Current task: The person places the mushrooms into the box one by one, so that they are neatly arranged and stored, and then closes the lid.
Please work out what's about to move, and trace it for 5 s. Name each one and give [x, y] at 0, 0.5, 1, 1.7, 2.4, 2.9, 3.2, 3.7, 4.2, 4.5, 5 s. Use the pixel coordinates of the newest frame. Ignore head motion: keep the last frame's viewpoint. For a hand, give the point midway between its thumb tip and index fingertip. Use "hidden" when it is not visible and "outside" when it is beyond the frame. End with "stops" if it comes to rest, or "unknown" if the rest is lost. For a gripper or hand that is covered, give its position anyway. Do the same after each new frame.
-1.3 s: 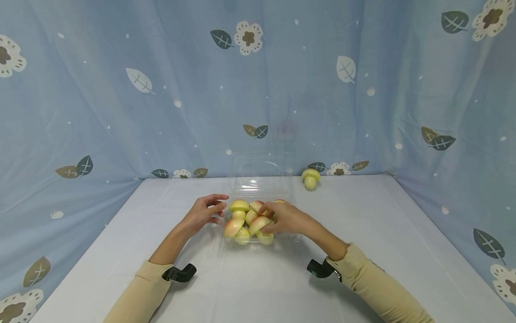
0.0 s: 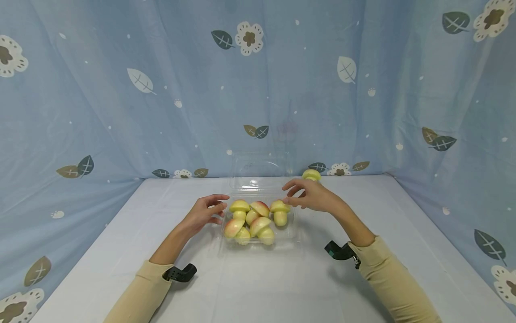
right hand: [282, 198] [297, 186] [308, 175] [313, 173] [309, 174] [309, 175] stops

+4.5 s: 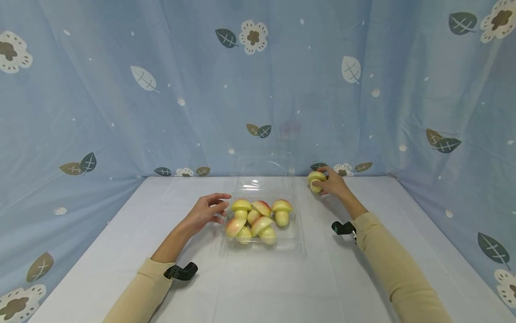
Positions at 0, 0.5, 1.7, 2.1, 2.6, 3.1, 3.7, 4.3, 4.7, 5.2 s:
yellow toy mushroom with reddish cap: [316, 181] [317, 180] [309, 184] [306, 187] [299, 194] [292, 204] [284, 214] [283, 220] [282, 225] [282, 227]
right hand: [315, 176] [315, 175] [306, 182] [303, 186] [296, 193] [288, 202] [281, 213] [278, 221] [277, 224] [279, 227]

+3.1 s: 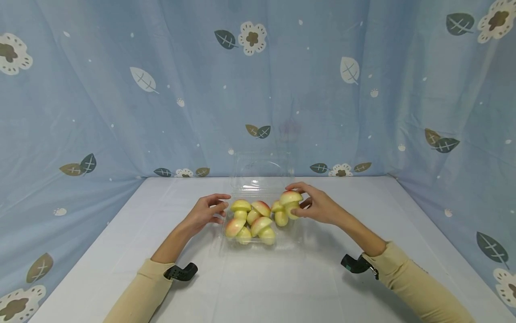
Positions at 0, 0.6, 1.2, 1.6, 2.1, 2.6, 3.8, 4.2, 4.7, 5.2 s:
yellow toy mushroom with reddish cap: [291, 204] [284, 214] [283, 220] [282, 225] [282, 227] stops
right hand: [287, 202] [280, 213] [277, 221] [276, 224] [278, 227] [282, 229] [293, 181] stops

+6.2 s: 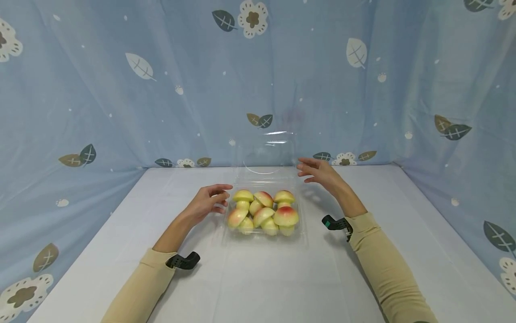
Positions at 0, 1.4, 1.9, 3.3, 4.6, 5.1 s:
right hand: [298, 162] [303, 162] [305, 177] [302, 198] [297, 187] [296, 187]

